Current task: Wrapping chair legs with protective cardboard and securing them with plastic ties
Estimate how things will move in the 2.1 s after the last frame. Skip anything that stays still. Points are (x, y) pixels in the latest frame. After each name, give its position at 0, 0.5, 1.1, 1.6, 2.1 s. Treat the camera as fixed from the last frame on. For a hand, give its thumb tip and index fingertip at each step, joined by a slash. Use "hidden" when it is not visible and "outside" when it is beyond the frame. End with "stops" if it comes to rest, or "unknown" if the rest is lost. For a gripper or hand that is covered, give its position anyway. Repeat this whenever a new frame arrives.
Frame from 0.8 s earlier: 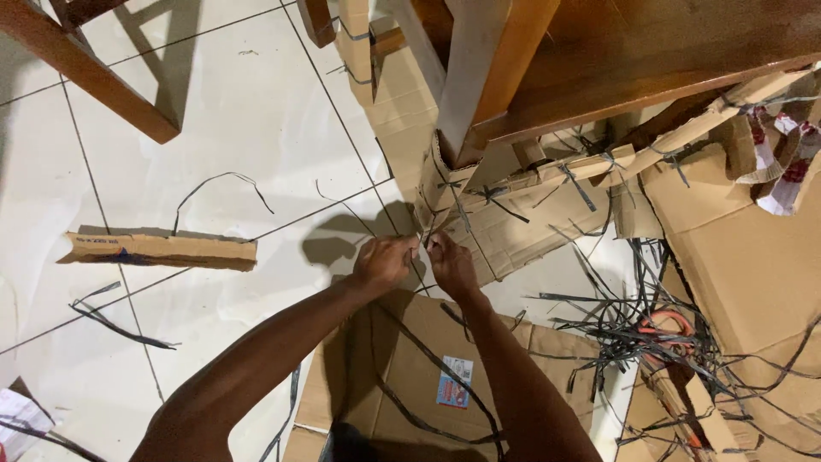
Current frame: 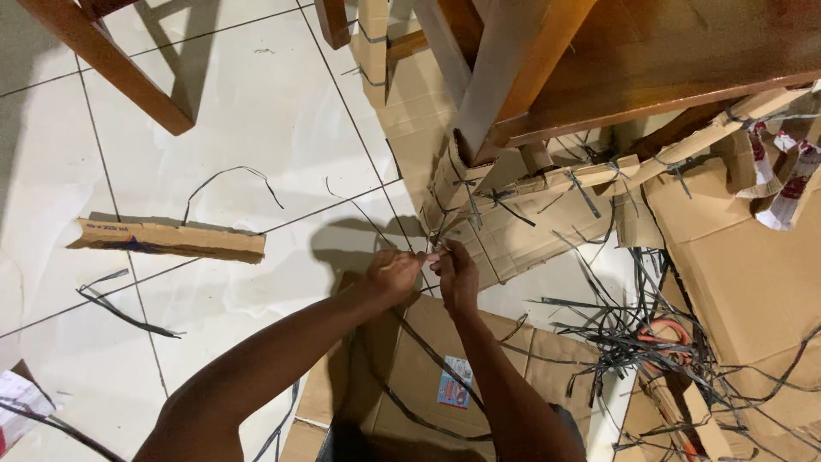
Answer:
left hand: (416, 265)/(417, 269) (423, 248)/(420, 253) (425, 238)/(425, 237) (429, 249)/(432, 246) (426, 250)/(429, 248)
right hand: (445, 255)/(441, 243) (431, 246)/(429, 245) (433, 251)/(438, 252) (424, 254)/(429, 252) (435, 246)/(437, 244)

